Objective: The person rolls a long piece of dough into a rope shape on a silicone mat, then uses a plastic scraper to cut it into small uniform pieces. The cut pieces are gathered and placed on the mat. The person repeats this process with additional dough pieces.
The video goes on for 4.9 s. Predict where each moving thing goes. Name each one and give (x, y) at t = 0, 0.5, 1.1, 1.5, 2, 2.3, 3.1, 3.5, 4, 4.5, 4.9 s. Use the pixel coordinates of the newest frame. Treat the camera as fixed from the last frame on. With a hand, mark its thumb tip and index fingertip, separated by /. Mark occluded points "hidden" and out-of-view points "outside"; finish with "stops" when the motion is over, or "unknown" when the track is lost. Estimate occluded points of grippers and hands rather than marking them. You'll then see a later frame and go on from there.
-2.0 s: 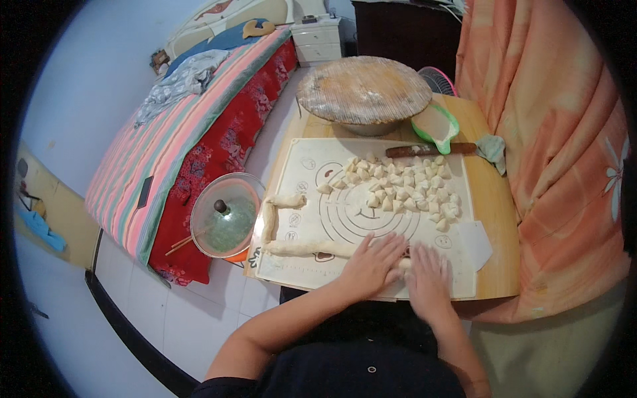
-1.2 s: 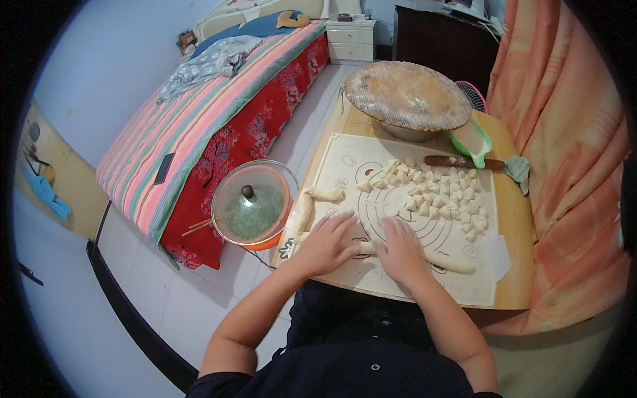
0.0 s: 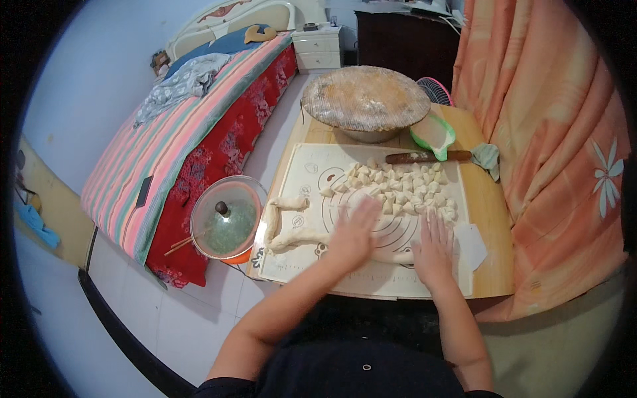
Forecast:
long dough rope: (311, 237) (318, 238) (325, 243) (324, 243) (325, 241) (325, 241) (320, 240) (318, 238) (313, 236) (312, 237) (307, 236)
white plastic scraper: (471, 247) (471, 247) (469, 244) (463, 237) (461, 253) (455, 260) (427, 233) (430, 243) (425, 236) (408, 242) (414, 236)
left hand: (382, 235)/(378, 205) (390, 265)/(397, 239) (418, 275)/(426, 259) (422, 266)/(427, 252) (418, 263)/(422, 251) (421, 265)/(425, 250) (416, 267)/(419, 258) (410, 255)/(406, 247) (401, 260)/(399, 251) (400, 269)/(403, 258) (391, 256)/(389, 245)
right hand: (412, 242)/(425, 215) (410, 263)/(419, 239) (467, 263)/(479, 244) (458, 255)/(479, 225) (462, 249)/(475, 231) (458, 258)/(467, 254) (429, 240)/(436, 237) (433, 241)/(442, 238) (429, 231)/(438, 228) (413, 247)/(422, 245) (418, 232)/(428, 230)

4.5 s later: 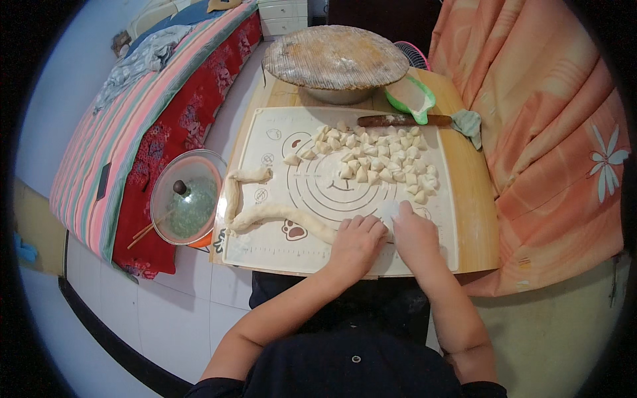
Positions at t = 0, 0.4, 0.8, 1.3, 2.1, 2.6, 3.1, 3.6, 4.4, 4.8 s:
long dough rope: (279, 211) (273, 210) (271, 210) (265, 211) (260, 211) (250, 221) (251, 221) (249, 222) stops
white plastic scraper: (388, 213) (395, 207) (368, 198) (377, 220) (358, 207) (350, 196) (340, 192) (337, 211) (316, 207) (327, 188)
left hand: (380, 243)/(382, 231) (369, 229)/(366, 217) (367, 229)/(363, 218) (363, 243)/(362, 233) (345, 223)/(343, 213) (324, 246)/(314, 229) (325, 232)/(323, 218) (328, 233)/(326, 225) (317, 224)/(312, 217) (312, 240)/(304, 225)
right hand: (394, 219)/(403, 216) (399, 202)/(410, 199) (375, 200)/(386, 196) (382, 219)/(394, 215) (365, 203)/(377, 198) (357, 193)/(367, 187) (348, 197)/(355, 189) (346, 209)/(357, 205) (328, 204)/(338, 199) (333, 190)/(343, 185)

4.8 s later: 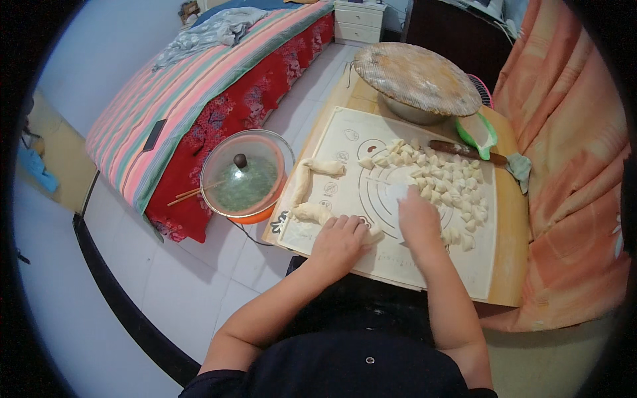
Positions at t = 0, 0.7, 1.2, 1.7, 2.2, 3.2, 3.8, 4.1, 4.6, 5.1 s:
long dough rope: (305, 211) (305, 211) (307, 211) (303, 211) (303, 211) (327, 216) (346, 217) (369, 223) (372, 230) (377, 240)
white plastic scraper: (397, 196) (396, 210) (398, 190) (501, 262) (485, 255) (491, 252) stops
left hand: (367, 241)/(364, 226) (374, 230)/(375, 219) (366, 237)/(367, 229) (387, 239)/(398, 236) (420, 262)/(433, 259) (395, 240)/(400, 212) (427, 219)/(420, 189) (459, 244)/(461, 214) (353, 234)/(366, 217) (366, 244)/(381, 230)
right hand: (397, 200)/(406, 197) (399, 209)/(410, 206) (407, 182)/(415, 177) (510, 257)/(513, 249) (494, 257)/(506, 245) (414, 194)/(384, 181) (437, 229)/(407, 206) (493, 239)/(471, 217) (386, 252)/(396, 220) (386, 255)/(390, 233)

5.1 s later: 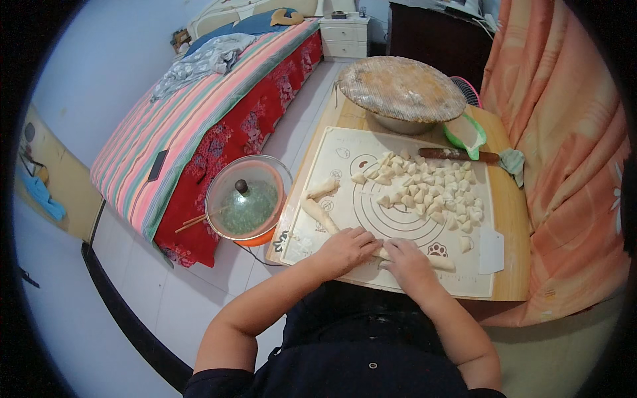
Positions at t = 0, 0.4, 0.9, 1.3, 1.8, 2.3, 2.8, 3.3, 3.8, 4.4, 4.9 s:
long dough rope: (376, 251) (389, 248) (347, 239) (349, 235) (371, 239) (418, 253) (321, 196) (361, 246) (350, 250) (353, 248) (349, 238)
left hand: (365, 256)/(379, 241) (385, 262)/(394, 231) (396, 263)/(393, 226) (400, 250)/(396, 219) (328, 194)/(319, 184) (319, 171)/(344, 160) (270, 154)/(290, 157) (328, 160)/(320, 146) (336, 235)/(338, 209) (328, 215)/(310, 210) (316, 192)/(327, 190)
right hand: (385, 265)/(387, 243) (398, 268)/(404, 238) (396, 266)/(402, 236) (402, 254)/(408, 227) (423, 261)/(420, 243) (333, 171)/(338, 151) (324, 198)/(331, 167) (392, 253)/(387, 235) (353, 254)/(361, 224) (339, 218)/(341, 215) (337, 187)/(319, 197)

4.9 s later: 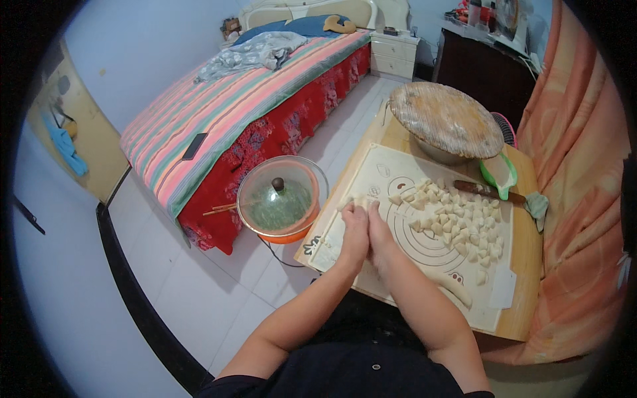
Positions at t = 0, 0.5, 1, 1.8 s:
long dough rope: (372, 254) (365, 226) (361, 217) (348, 220)
left hand: (352, 204)/(362, 204) (329, 186)/(355, 181) (357, 161)/(373, 166) (314, 134)/(332, 142)
right hand: (372, 203)/(352, 209) (351, 230)/(355, 220) (349, 214)/(347, 223) (343, 232)/(345, 238)

